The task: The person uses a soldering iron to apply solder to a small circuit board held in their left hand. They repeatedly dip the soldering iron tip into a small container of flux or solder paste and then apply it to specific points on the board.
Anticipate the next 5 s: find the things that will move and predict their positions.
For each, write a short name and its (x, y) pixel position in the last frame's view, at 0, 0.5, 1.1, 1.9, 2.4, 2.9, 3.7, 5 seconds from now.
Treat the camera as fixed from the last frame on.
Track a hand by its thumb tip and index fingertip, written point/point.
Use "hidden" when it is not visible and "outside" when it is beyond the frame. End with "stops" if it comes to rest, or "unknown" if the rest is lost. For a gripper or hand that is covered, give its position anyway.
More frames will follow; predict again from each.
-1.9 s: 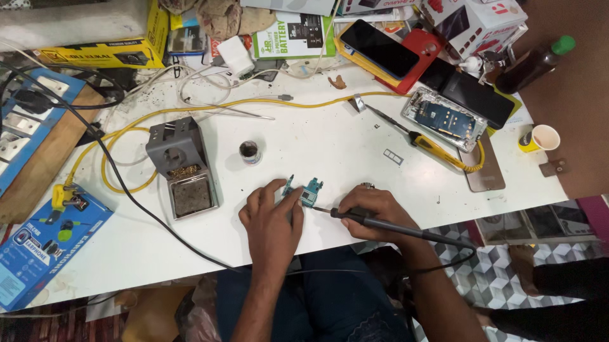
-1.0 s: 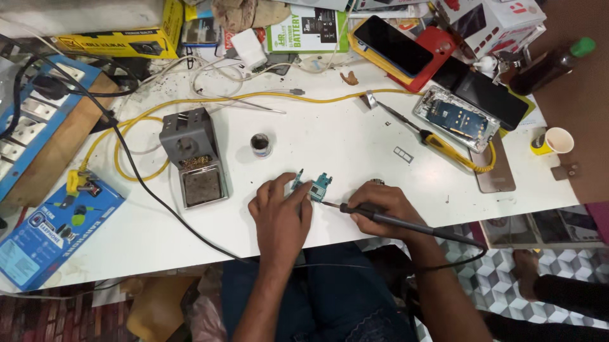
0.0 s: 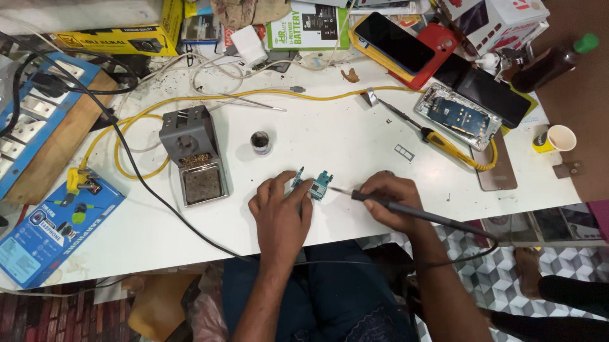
gray and black soldering iron: (404, 210) (409, 206) (408, 206) (404, 206) (399, 215) stops
left hand: (308, 197)/(310, 183) (297, 194)/(290, 169) (296, 189)/(296, 174) (308, 191)/(294, 173) (305, 190)/(289, 172) (306, 190)/(290, 171) stops
right hand: (367, 203)/(366, 194) (375, 199)/(372, 191) (371, 199)/(368, 191) (368, 204)/(366, 198) (357, 213)/(355, 202) stops

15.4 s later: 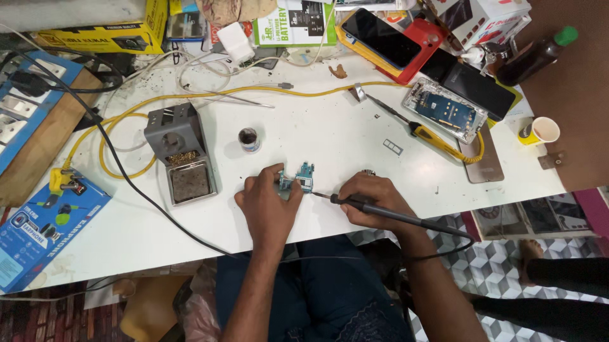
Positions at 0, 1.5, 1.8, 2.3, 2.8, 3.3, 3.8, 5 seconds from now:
gray and black soldering iron: (385, 212) (385, 212) (385, 212) (384, 213) (386, 213) (391, 208) (407, 185) (406, 184)
right hand: (344, 210)/(343, 199) (345, 210)/(343, 200) (347, 209)/(344, 201) (344, 209)/(342, 199) (346, 209)/(343, 199) (351, 203)/(350, 194) (378, 165)/(371, 163) (370, 177)/(372, 164)

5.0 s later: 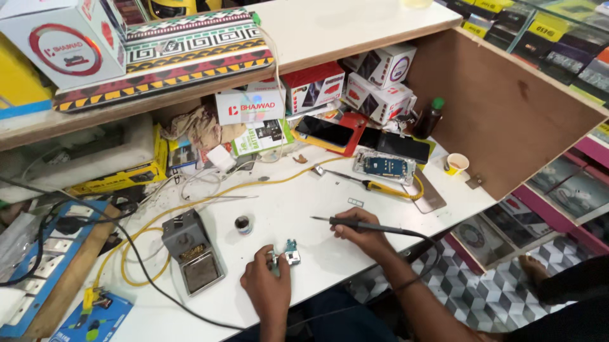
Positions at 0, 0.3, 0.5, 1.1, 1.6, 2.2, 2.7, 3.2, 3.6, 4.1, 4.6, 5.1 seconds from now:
gray and black soldering iron: (366, 226) (366, 226) (364, 228) (362, 229) (362, 231) (361, 230) (359, 230) (360, 230) (361, 230) (363, 230) (354, 232) (333, 240)
small teal circuit board: (287, 256) (288, 255) (288, 255) (283, 252) (275, 250) (279, 257) (283, 247) (289, 249) stops
small round flux container: (243, 224) (243, 224) (243, 224) (243, 224) (243, 224) (243, 224) (243, 224) (243, 224) (243, 224) (259, 229) (270, 229) (272, 229)
left hand: (284, 257)/(271, 248) (284, 257)/(271, 248) (284, 256)/(271, 248) (278, 254)/(265, 246) (271, 256)/(253, 244) (272, 253)/(259, 245) (280, 254)/(267, 241) (263, 252)/(258, 249) (259, 256)/(228, 243) (271, 234)/(238, 213) (275, 237)/(255, 214) (272, 238)/(261, 214)
right hand: (338, 228)/(337, 219) (336, 229)/(337, 223) (334, 233)/(334, 227) (333, 237)/(332, 232) (333, 240)/(332, 233) (332, 238)/(332, 232) (331, 236)/(331, 228) (332, 235)/(331, 227) (332, 236)/(332, 228) (335, 233)/(332, 227) (328, 237)/(330, 229) (309, 241)/(306, 230)

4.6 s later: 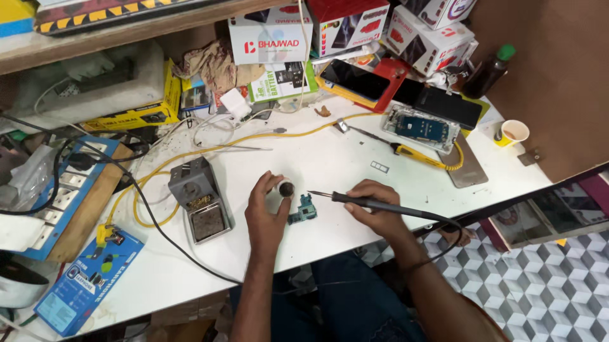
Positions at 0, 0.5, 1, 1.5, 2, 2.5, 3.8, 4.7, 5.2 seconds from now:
gray and black soldering iron: (376, 204) (352, 210) (337, 212) (351, 199) (364, 191) (349, 204) (346, 217) (369, 192) (371, 191)
small round flux container: (285, 189) (286, 189) (293, 193) (285, 189) (281, 188) (285, 189) (292, 192) (272, 186) (254, 187)
left hand: (289, 198)/(269, 172) (285, 199)/(276, 173) (291, 202)/(289, 180) (286, 199)/(275, 179) (286, 199)/(265, 180) (289, 198)/(267, 176) (290, 200)/(280, 178) (279, 197)/(251, 175) (264, 194)/(233, 178)
right hand: (347, 205)/(350, 197) (325, 207)/(322, 196) (310, 204)/(310, 194) (325, 196)/(322, 191) (348, 188)/(341, 186) (324, 201)/(323, 193) (319, 206)/(319, 199) (355, 189)/(347, 186) (362, 186)/(351, 186)

